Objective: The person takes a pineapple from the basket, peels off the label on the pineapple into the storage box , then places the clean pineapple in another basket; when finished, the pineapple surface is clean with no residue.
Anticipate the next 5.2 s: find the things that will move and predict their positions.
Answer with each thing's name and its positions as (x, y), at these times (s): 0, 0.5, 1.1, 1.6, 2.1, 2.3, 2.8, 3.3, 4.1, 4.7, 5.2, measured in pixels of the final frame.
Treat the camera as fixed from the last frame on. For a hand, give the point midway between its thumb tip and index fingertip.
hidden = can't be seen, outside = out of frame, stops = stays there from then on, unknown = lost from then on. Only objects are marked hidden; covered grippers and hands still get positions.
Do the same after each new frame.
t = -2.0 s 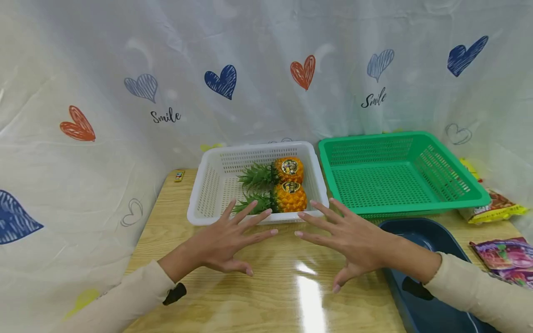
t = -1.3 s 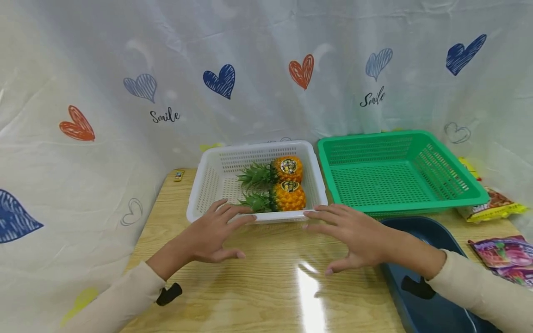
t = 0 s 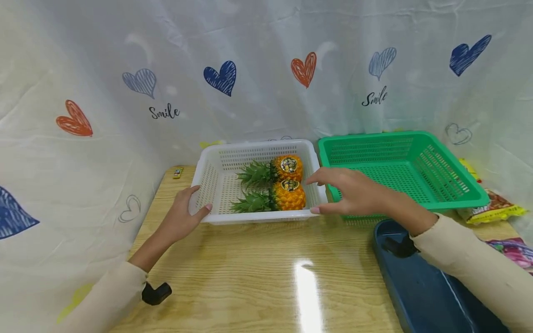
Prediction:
right hand: (307, 198) (300, 179) (291, 160) (286, 151) (282, 158) (281, 159) (277, 164) stops

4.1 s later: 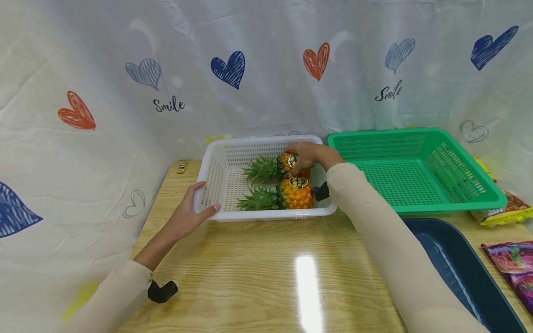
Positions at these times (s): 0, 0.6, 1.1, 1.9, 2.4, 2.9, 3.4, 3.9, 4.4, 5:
small pineapple with green crown: (286, 166) (286, 165) (285, 166) (287, 162) (289, 157) (295, 153) (299, 156) (306, 175) (299, 205) (297, 249)
round black and yellow label: (292, 160) (292, 159) (293, 159) (293, 155) (297, 150) (304, 145) (312, 148) (323, 168) (323, 201) (320, 242)
right hand: (284, 163) (286, 162) (287, 162) (288, 158) (290, 153) (296, 148) (302, 151) (310, 170) (309, 200) (305, 241)

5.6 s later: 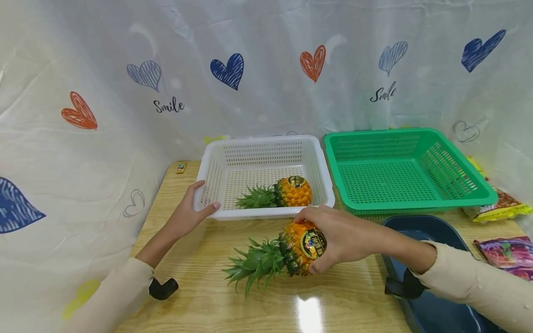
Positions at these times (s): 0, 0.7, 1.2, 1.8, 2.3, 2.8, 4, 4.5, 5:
left hand: (208, 190) (208, 191) (208, 191) (207, 191) (200, 185) (247, 215) (286, 251) (284, 249) unknown

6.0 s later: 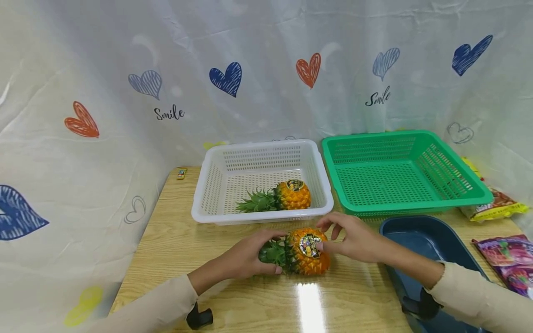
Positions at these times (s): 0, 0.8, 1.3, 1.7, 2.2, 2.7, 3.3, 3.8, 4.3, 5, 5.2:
round black and yellow label: (311, 245) (309, 245) (309, 246) (309, 246) (309, 245) (309, 242) (322, 236) (350, 234) (375, 235) (398, 237) (399, 240)
right hand: (315, 238) (308, 238) (305, 239) (306, 241) (312, 243) (311, 241) (327, 236) (357, 235) (383, 235) (403, 236) (405, 238)

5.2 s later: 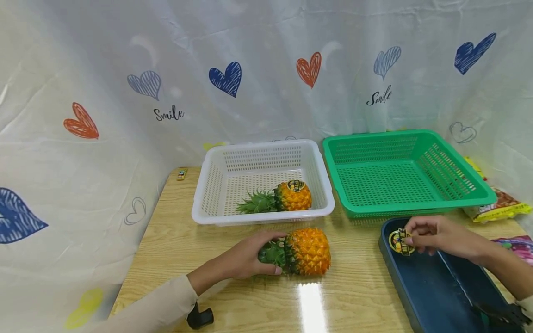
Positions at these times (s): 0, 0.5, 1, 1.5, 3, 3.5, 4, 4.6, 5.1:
right hand: (407, 239) (401, 242) (396, 241) (401, 241) (344, 245) (334, 243) (317, 243) (303, 246) (299, 249)

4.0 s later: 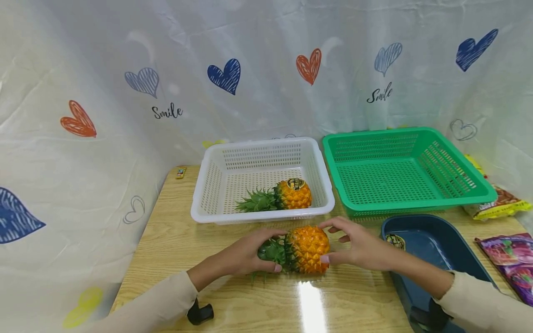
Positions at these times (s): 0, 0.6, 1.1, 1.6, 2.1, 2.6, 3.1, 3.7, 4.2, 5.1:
small pineapple with green crown: (297, 250) (298, 249) (297, 249) (297, 249) (298, 251) (314, 247) (345, 238) (370, 207) (382, 180) (398, 155)
left hand: (284, 249) (284, 249) (284, 249) (284, 250) (283, 252) (270, 244) (250, 225) (252, 219) stops
right hand: (317, 241) (303, 245) (299, 248) (297, 247) (297, 250) (314, 242) (347, 231) (372, 200) (385, 174) (400, 150)

